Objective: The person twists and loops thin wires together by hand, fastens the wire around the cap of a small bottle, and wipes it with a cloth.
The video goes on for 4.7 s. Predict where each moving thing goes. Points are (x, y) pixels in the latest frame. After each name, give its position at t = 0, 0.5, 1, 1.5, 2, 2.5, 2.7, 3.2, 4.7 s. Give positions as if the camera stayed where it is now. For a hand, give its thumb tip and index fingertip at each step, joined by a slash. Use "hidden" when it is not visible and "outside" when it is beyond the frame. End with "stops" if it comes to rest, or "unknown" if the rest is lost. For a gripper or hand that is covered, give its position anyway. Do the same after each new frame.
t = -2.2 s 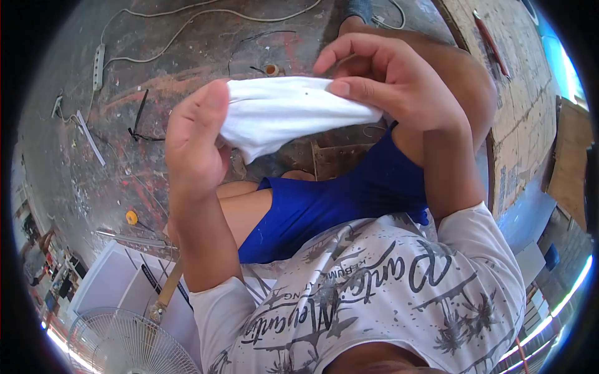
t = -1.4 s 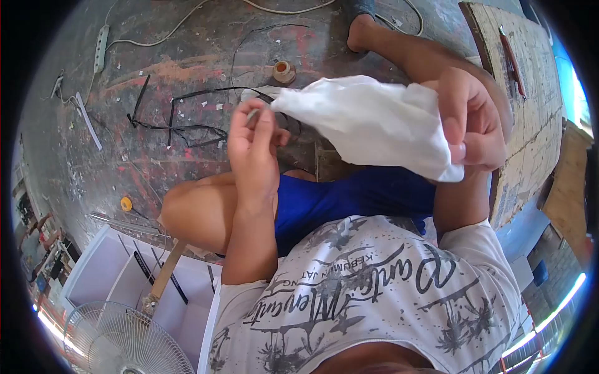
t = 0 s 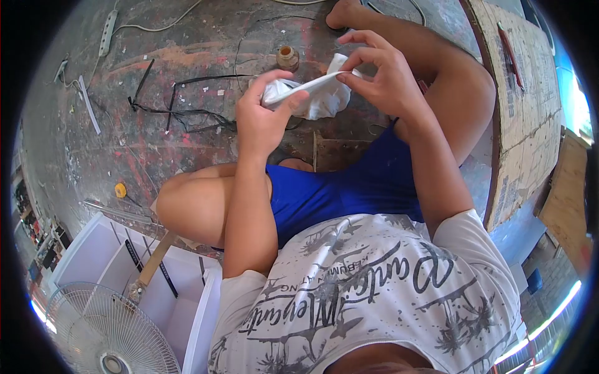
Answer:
white cloth piece: (307, 87) (300, 77) (289, 59) (287, 56) (285, 54) (286, 49) (290, 46) (296, 44) (294, 56)
left hand: (299, 89)/(289, 75) (282, 70)/(278, 72) (268, 48)/(266, 50) (269, 46)/(266, 50) (274, 46)/(268, 55) (262, 50)/(254, 46) (274, 47)/(265, 43) (295, 53)/(289, 52) (199, 31)/(251, 9)
right hand: (340, 75)/(346, 68) (320, 57)/(319, 52) (297, 39)/(300, 44) (296, 36)/(303, 45) (295, 38)/(303, 46) (297, 39)/(304, 47) (298, 37)/(304, 44) (303, 37)/(306, 41) (273, 57)/(269, 52)

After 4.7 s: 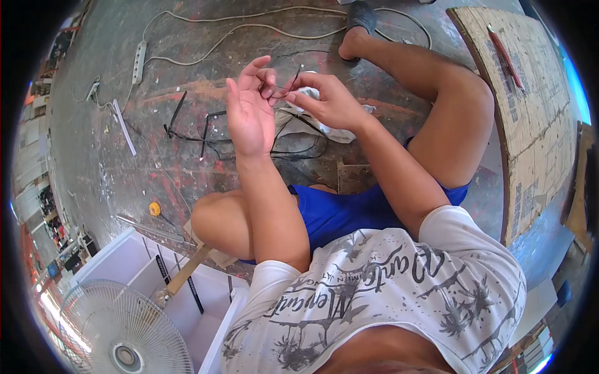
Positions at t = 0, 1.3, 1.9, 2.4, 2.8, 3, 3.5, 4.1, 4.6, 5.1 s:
thin wire: (288, 86) (308, 60) (312, 59) (316, 63) (322, 70) (320, 72) (322, 71) (325, 69) (323, 69) (324, 64)
left hand: (225, 79)/(265, 57) (288, 82)/(285, 83) (286, 85)/(284, 85) (288, 85)/(287, 86) (289, 85)/(289, 84) (290, 85)/(289, 85) (290, 87)/(290, 88) (280, 86)/(280, 88) stops
right hand: (287, 96)/(285, 91) (302, 75)/(316, 72) (304, 73)/(319, 73) (306, 73)/(320, 77) (312, 74)/(323, 78) (312, 76)/(323, 81) (309, 76)/(323, 80) (310, 72)/(325, 78) (311, 74)/(325, 83) (314, 66)/(328, 75)

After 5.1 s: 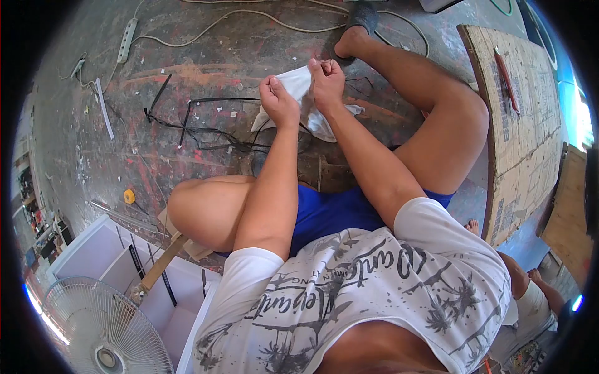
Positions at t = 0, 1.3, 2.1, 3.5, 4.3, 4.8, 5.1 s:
left hand: (273, 77)/(274, 77) (277, 77)/(280, 81) (318, 68)/(311, 68) (312, 61)/(305, 64) (307, 70)/(300, 77) (312, 70)/(306, 78) (309, 69)/(306, 77)
right hand: (310, 61)/(324, 72) (306, 65)/(316, 73) (307, 64)/(319, 71) (305, 74)/(312, 76) (300, 74)/(307, 77) (306, 74)/(317, 77) (311, 72)/(315, 75)

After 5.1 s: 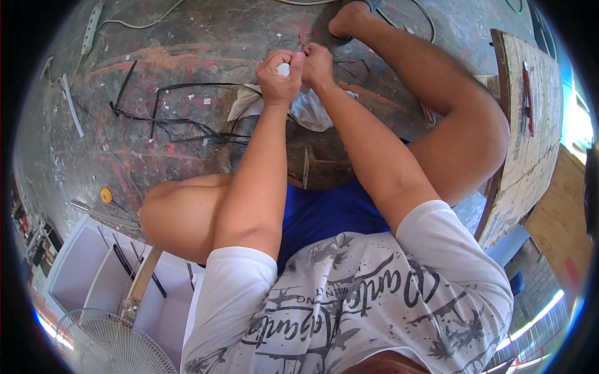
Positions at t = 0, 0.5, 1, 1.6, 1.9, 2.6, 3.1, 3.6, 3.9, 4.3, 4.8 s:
white cloth piece: (284, 69) (285, 70) (285, 68) (282, 70) (282, 70) (284, 66) (283, 65) (288, 60) (287, 59) stops
thin wire: (302, 43) (299, 42) (298, 41) (298, 45) (299, 43) (299, 43) (294, 42) (292, 45) (285, 48) (283, 63) (281, 60)
right hand: (300, 54)/(304, 56) (296, 52)/(300, 55) (297, 50)/(300, 50) (292, 53)/(298, 54) (292, 54)/(297, 54) (303, 40)/(312, 45) (284, 63)/(308, 54) (294, 52)/(308, 54) (288, 50)/(296, 42) (285, 71)/(286, 54) (283, 67)/(288, 50)

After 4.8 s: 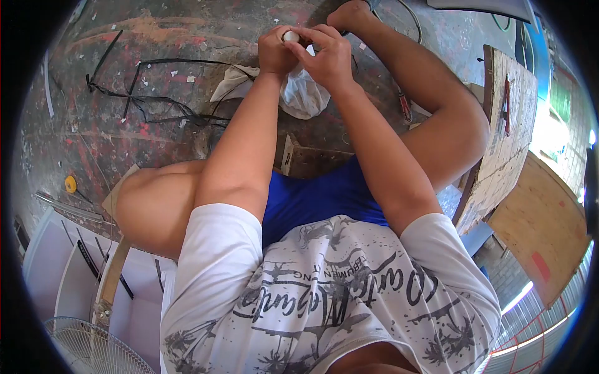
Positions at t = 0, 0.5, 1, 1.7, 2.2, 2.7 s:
white cloth piece: (290, 37) (293, 37) (288, 36) (287, 34) (279, 33) (275, 30)
left hand: (309, 37)/(300, 38) (307, 38)/(300, 35) (308, 37)/(293, 34) (304, 27)/(294, 32) (298, 25)/(288, 30) (296, 26)/(287, 28)
right hand: (289, 48)/(297, 32) (292, 46)/(302, 29) (285, 44)/(295, 28) (308, 54)/(312, 55) (314, 51)/(321, 56) (311, 72)/(313, 72)

